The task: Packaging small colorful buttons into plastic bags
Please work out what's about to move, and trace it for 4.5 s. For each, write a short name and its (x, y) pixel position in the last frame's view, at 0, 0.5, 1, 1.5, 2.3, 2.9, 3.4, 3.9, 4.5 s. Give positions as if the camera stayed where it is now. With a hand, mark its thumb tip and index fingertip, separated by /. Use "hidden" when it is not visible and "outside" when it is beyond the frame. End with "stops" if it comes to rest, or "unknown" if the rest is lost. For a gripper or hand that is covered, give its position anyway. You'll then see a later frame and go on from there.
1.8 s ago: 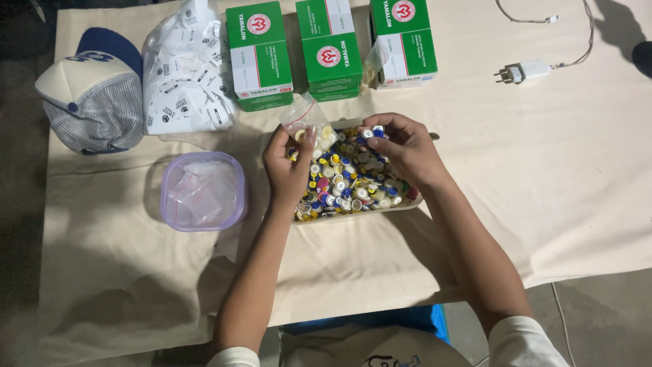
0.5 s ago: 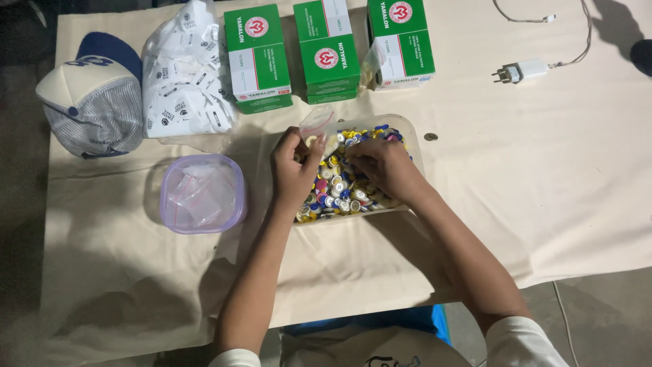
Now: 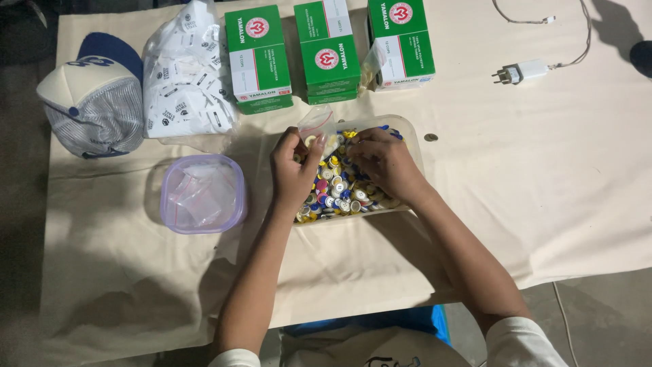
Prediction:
small clear zip bag of pale buttons: (319, 131) (330, 138) (348, 147) (313, 127) (314, 127) (257, 134) stops
left hand: (323, 136)/(312, 149) (332, 141)/(324, 148) (342, 155)/(338, 145) (318, 137)/(306, 130) (314, 135)/(305, 125) (246, 127)/(261, 104) (220, 136)/(261, 103) (219, 135)/(261, 103) (227, 131)/(268, 106)
right hand: (357, 157)/(347, 150) (374, 132)/(373, 122) (370, 140)/(365, 132) (344, 182)/(337, 160) (346, 161)/(338, 157) (338, 196)/(338, 156) (335, 189)/(339, 179) (360, 173)/(353, 154) (350, 166)/(349, 154)

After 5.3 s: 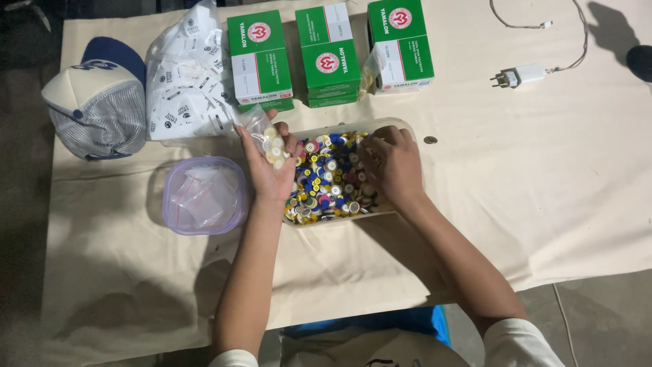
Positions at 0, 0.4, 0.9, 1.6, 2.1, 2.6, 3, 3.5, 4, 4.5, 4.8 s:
small clear zip bag of pale buttons: (265, 137) (273, 137) (289, 139) (341, 163) (335, 155) (340, 163) (346, 147) (333, 149) (342, 143) stops
left hand: (236, 131)/(273, 112) (244, 130)/(281, 112) (272, 130)/(300, 117) (353, 168)/(351, 150) (343, 158)/(339, 146) (320, 165)/(359, 141) (356, 167)/(345, 156) (354, 160)/(339, 155) (339, 151)/(333, 145) (343, 157)/(335, 154) (344, 164)/(333, 162)
right hand: (363, 154)/(363, 148) (355, 150)/(350, 147) (359, 145)/(354, 141) (360, 152)/(354, 147) (363, 149)/(354, 135) (339, 179)/(346, 169) (348, 170)/(362, 165) (345, 164)/(358, 168) (348, 156)/(355, 153) (347, 161)/(356, 154) (347, 169)/(355, 163)

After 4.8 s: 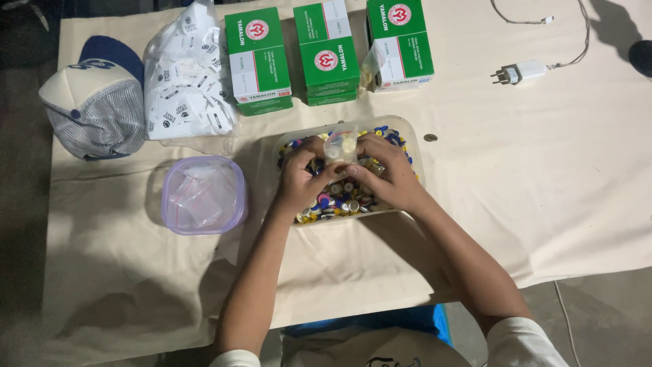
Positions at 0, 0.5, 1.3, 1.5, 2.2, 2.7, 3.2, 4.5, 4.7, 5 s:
small clear zip bag of pale buttons: (341, 145) (351, 143) (343, 149) (342, 150) (334, 154) (335, 156) (341, 131) (255, 121) stops
left hand: (343, 162)/(332, 161) (347, 162)/(335, 146) (344, 154)/(339, 148) (343, 154)/(336, 149) (341, 156)/(336, 151) (346, 158)/(338, 145) (344, 154)/(337, 126) (270, 126)/(257, 119) stops
right hand: (346, 167)/(354, 162) (356, 154)/(367, 154) (348, 161)/(356, 155) (350, 157)/(357, 154) (343, 166)/(346, 148) (344, 171)/(357, 169) (341, 163)/(336, 153) (313, 174)/(302, 161) (311, 183)/(298, 150) (350, 179)/(335, 159)

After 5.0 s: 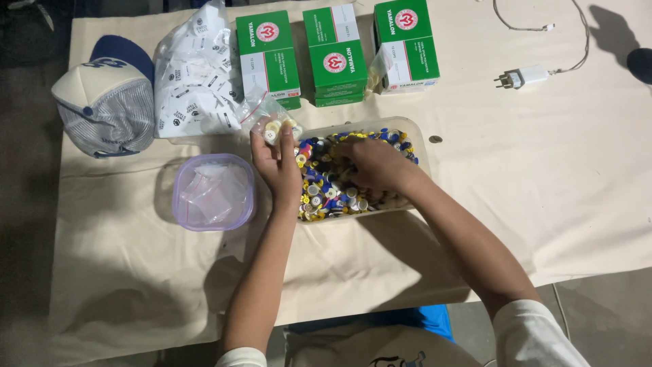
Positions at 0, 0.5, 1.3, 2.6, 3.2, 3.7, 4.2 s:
right hand: (357, 178)/(342, 158) (327, 175)/(310, 163) (327, 176)/(317, 165) (335, 178)/(321, 175) (325, 169)/(325, 162) (331, 167)/(321, 163) (319, 174)/(305, 174)

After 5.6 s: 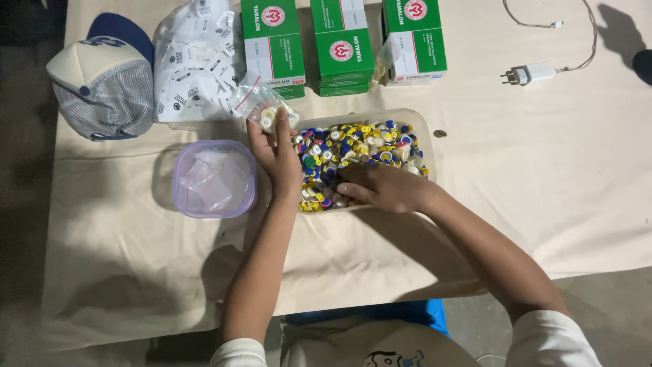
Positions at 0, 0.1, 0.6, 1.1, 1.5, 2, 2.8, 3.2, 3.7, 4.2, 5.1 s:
small clear zip bag of pale buttons: (264, 105) (264, 105) (279, 105) (275, 104) (304, 107) (322, 113) (323, 113) (339, 125) (365, 142) (344, 130) (336, 134)
green button: (309, 161) (309, 161) (309, 161) hidden hidden hidden hidden hidden (386, 124) (357, 123) (341, 142)
left hand: (281, 112)/(269, 106) (281, 111)/(270, 106) (296, 113)/(284, 106) (290, 112)/(278, 105) (317, 117)/(305, 105) (331, 124)/(325, 112) (333, 122)/(328, 111) (347, 136)/(341, 126) (363, 152)/(361, 132) (342, 139)/(341, 124) (360, 143)/(333, 129)
right hand: (336, 184)/(337, 181) (348, 165)/(345, 172) (349, 173)/(346, 148) (308, 208)/(301, 162) (366, 156)/(353, 143) (355, 160)/(366, 161) (366, 149)/(362, 144) (375, 137)/(376, 125) (383, 127)/(387, 123) (391, 119)/(392, 108) (367, 152)/(362, 150)

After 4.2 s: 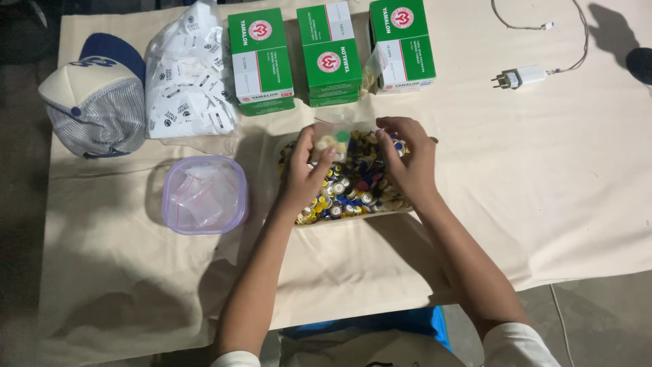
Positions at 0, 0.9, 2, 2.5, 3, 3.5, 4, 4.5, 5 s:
small clear zip bag of pale buttons: (332, 142) (324, 146) (308, 135) (309, 136) (320, 141) stops
green button: (342, 136) (326, 156) hidden hidden hidden hidden hidden hidden hidden
left hand: (330, 151)/(329, 135) (347, 155)/(321, 141) (319, 140)/(306, 119) (322, 142)/(309, 120) (332, 143)/(319, 120) stops
right hand: (378, 130)/(378, 119) (355, 163)/(350, 161) (355, 168)/(343, 165) (348, 178)/(342, 172) (355, 169)/(345, 165) (350, 164)/(345, 158) (353, 167)/(348, 163) (367, 145)/(366, 141) (355, 161)/(363, 157)

